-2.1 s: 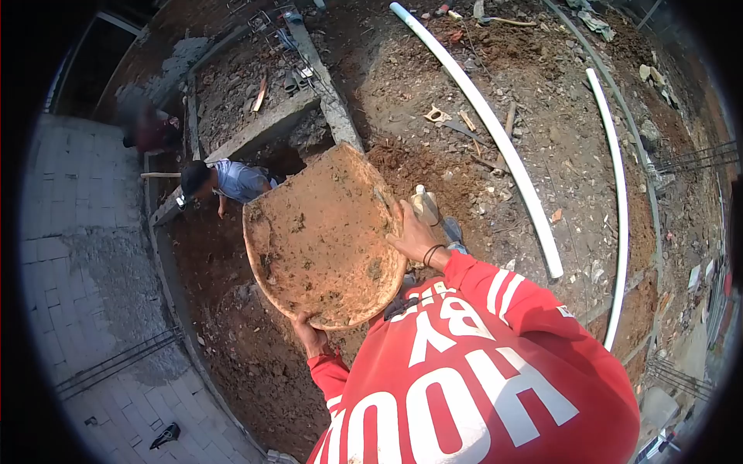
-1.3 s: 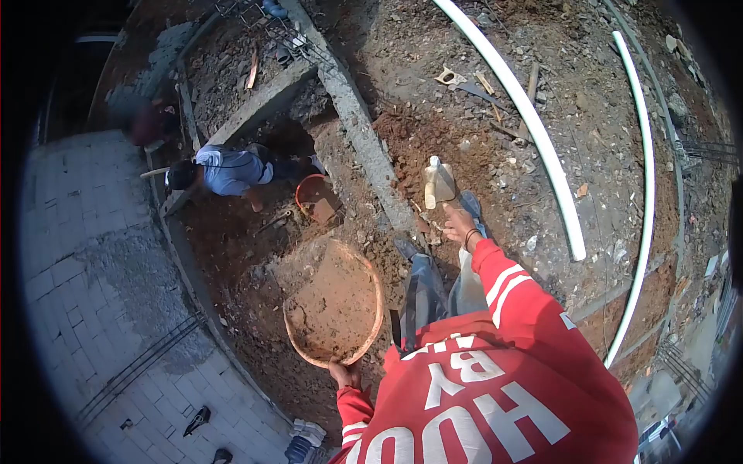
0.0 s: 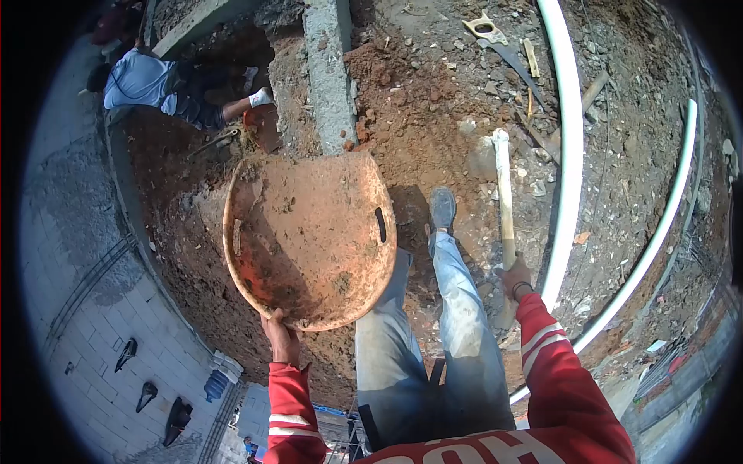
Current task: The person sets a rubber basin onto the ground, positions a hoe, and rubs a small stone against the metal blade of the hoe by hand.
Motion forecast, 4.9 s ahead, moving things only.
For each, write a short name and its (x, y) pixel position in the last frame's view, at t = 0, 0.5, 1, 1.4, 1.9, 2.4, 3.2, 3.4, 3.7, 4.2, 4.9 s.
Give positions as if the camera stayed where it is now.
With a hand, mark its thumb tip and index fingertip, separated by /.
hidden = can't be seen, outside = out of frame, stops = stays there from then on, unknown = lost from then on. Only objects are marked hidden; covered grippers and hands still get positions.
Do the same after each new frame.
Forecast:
orange rubber basin: (310, 240) (379, 150) (397, 136) (395, 138) (394, 136) (392, 140) (395, 145) stops
wooden-handled hoe: (505, 203) (505, 174) (510, 163) (471, 123) (465, 122) (426, 113) (442, 133) (404, 126) (403, 135) (453, 158) (442, 121)
left hand: (282, 308)/(271, 292) (324, 168)/(321, 148) (359, 141)/(340, 131) (343, 135)/(339, 138) (338, 115)/(334, 118) (338, 119)/(336, 130) (340, 117)/(341, 125) (335, 123)/(338, 129) (337, 121)/(341, 126) (341, 122)/(343, 128) (346, 120)/(342, 123)
right hand: (499, 268)/(517, 251) (498, 186)/(504, 180) (500, 187)/(506, 176) (459, 145)/(471, 130) (466, 147)/(471, 134) (430, 134)/(434, 121) (443, 158)/(449, 147) (411, 144)/(414, 133) (409, 157)/(410, 145) (462, 189)/(463, 175) (442, 145)/(447, 132)

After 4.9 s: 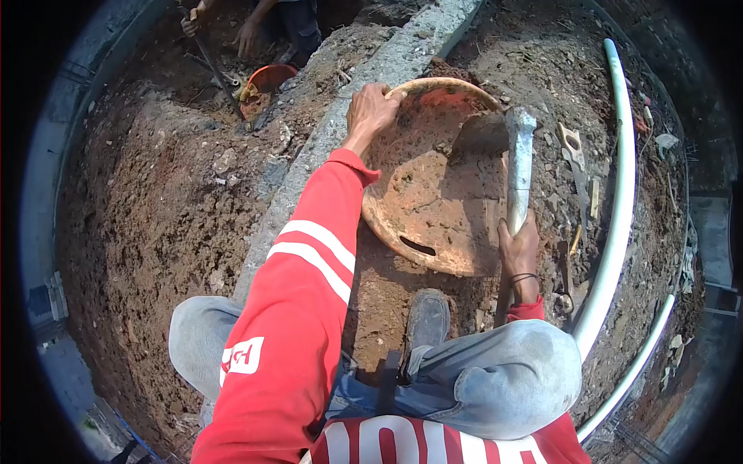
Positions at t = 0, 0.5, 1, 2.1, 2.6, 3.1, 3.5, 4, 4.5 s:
wooden-handled hoe: (519, 188) (533, 270) (481, 187) (560, 208) (539, 297) (481, 148) (459, 185) (543, 289) (484, 234)
left hand: (403, 92)/(389, 98) (412, 94)/(397, 100) (399, 92)/(390, 100) (408, 99)/(390, 109) (402, 93)/(385, 108) (386, 94)/(380, 104) (368, 97)/(368, 107) (397, 94)/(392, 104) (386, 96)/(379, 107)
right hand: (502, 218)/(516, 205) (503, 318)/(514, 305) (472, 229)/(489, 209) (537, 229)/(545, 226) (504, 336)/(515, 326) (463, 179)/(475, 169) (465, 240)/(471, 219) (508, 336)/(516, 326) (484, 293)/(488, 272)

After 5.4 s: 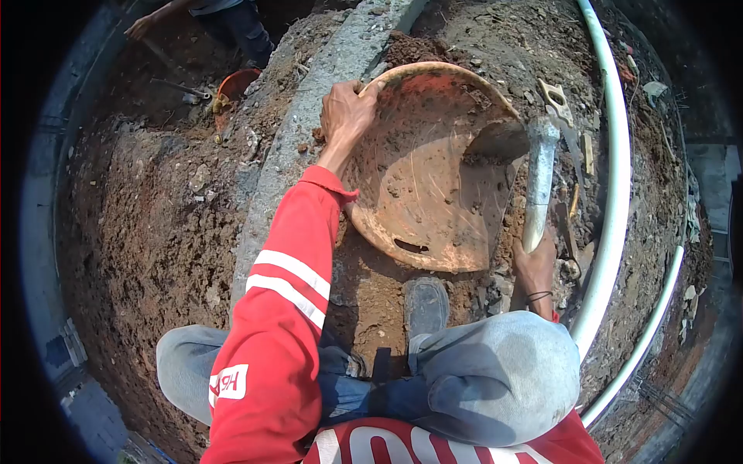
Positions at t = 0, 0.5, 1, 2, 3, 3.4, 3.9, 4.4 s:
orange rubber basin: (430, 168) (437, 170) (424, 118) (430, 143) (426, 165) (434, 153) (444, 166) (444, 159)
wooden-handled hoe: (539, 191) (535, 298) (587, 234) (512, 106) (505, 165) (474, 221) (575, 271) (522, 259)
left hand: (380, 81)/(364, 100) (381, 81)/(367, 96) (327, 86)/(327, 110) (376, 77)/(360, 93) (393, 66)/(390, 78) (387, 79)/(369, 96) (407, 81)/(384, 92) (391, 81)/(369, 92)
right hand: (518, 239)/(527, 227) (513, 347)/(522, 333) (559, 294)/(571, 275) (493, 130)/(505, 129) (486, 215)/(496, 200) (473, 281)/(486, 254) (536, 319)/(543, 312) (504, 308)/(512, 296)

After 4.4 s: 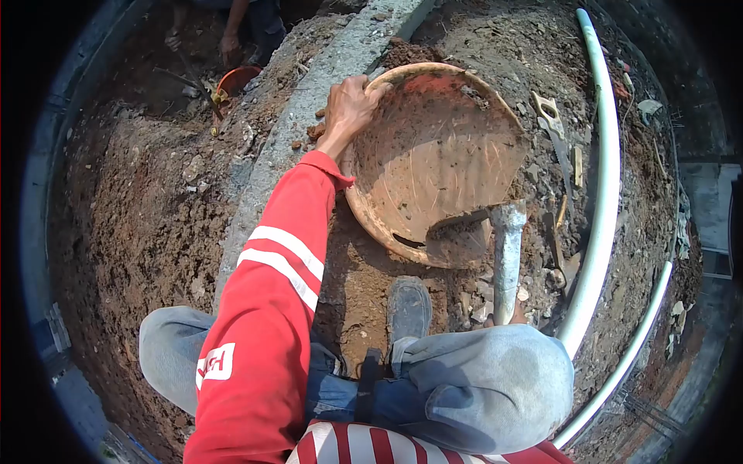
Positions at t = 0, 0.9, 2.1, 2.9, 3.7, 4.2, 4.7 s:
orange rubber basin: (433, 162) (528, 71) (421, 202) (413, 205) (430, 146) (415, 163) (420, 159)
wooden-handled hoe: (507, 264) (613, 316) (554, 180) (578, 261) (618, 236) (571, 219) (577, 250)
left hand: (387, 83)/(365, 93) outside (439, 136)/(422, 96) (412, 104)/(384, 90) (426, 48)/(403, 51) (425, 63)/(393, 60) (419, 61)/(386, 64)
right hand: (487, 312)/(496, 301) (560, 345)/(569, 342) (537, 200)/(544, 197) (544, 310)/(550, 303) (584, 259)/(591, 252) (543, 253)/(549, 245) (545, 287)/(553, 277)

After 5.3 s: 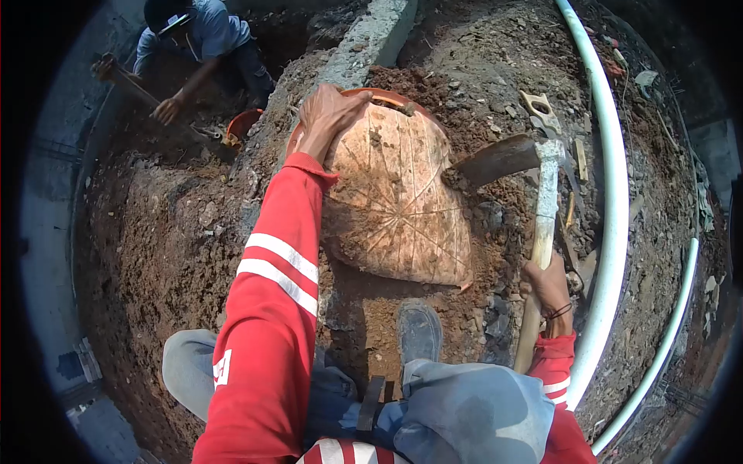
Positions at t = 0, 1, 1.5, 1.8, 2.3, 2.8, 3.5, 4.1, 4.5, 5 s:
orange rubber basin: (392, 191) (389, 194) (395, 185) (382, 197) (394, 180) (405, 187) (399, 184) (396, 182) (369, 193) (400, 190)
wooden-handled hoe: (546, 220) (544, 219) (565, 195) (546, 238) (572, 283) (565, 142) (574, 207) (588, 251) (551, 263) (536, 169)
left hand: (369, 93)/(342, 107) (339, 89)/(327, 98) (327, 85)/(325, 91) (325, 93)/(320, 99) (338, 84)/(332, 92) (357, 85)/(351, 90) (349, 81)/(341, 86) (332, 84)/(329, 91) (305, 104)/(296, 115) (365, 80)/(340, 83)
right hand: (525, 261)/(530, 256) (527, 264)/(533, 254) (543, 234)/(550, 225) (526, 287)/(532, 279) (544, 339)/(551, 324) (537, 210)/(549, 196) (544, 258)/(551, 249) (555, 304)/(561, 295) (527, 316)/(530, 306) (510, 245)/(520, 230)

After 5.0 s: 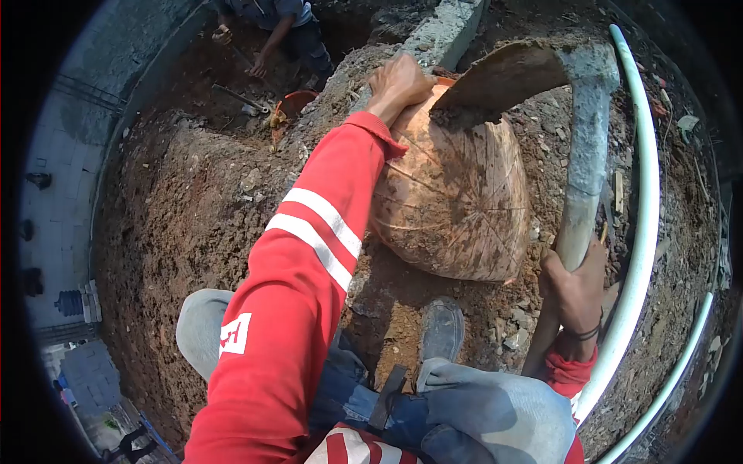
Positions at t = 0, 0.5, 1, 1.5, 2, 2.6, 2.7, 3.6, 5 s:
orange rubber basin: (450, 188) (437, 195) (432, 188) (435, 183) (455, 166) (498, 138) (492, 140) (525, 159) (525, 159)
wooden-handled hoe: (584, 186) (564, 285) (525, 292) (484, 298) (552, 333) (535, 336) (526, 332) (450, 151) (397, 183)
left hand: (435, 77)/(410, 76) (399, 98)/(379, 93) (393, 107)/(375, 104) (396, 106)/(375, 103) (428, 57)/(413, 68) (449, 190)/(459, 186) (433, 198)/(450, 187) (460, 210)/(468, 191) (420, 122)/(406, 117)
right hand: (552, 253)/(562, 241) (536, 358)/(546, 350) (510, 353)/(514, 329) (496, 342)/(502, 322) (537, 387)/(546, 372) (558, 362)/(565, 344) (560, 349)/(562, 333) (569, 260)/(573, 257) (551, 358)/(567, 352)

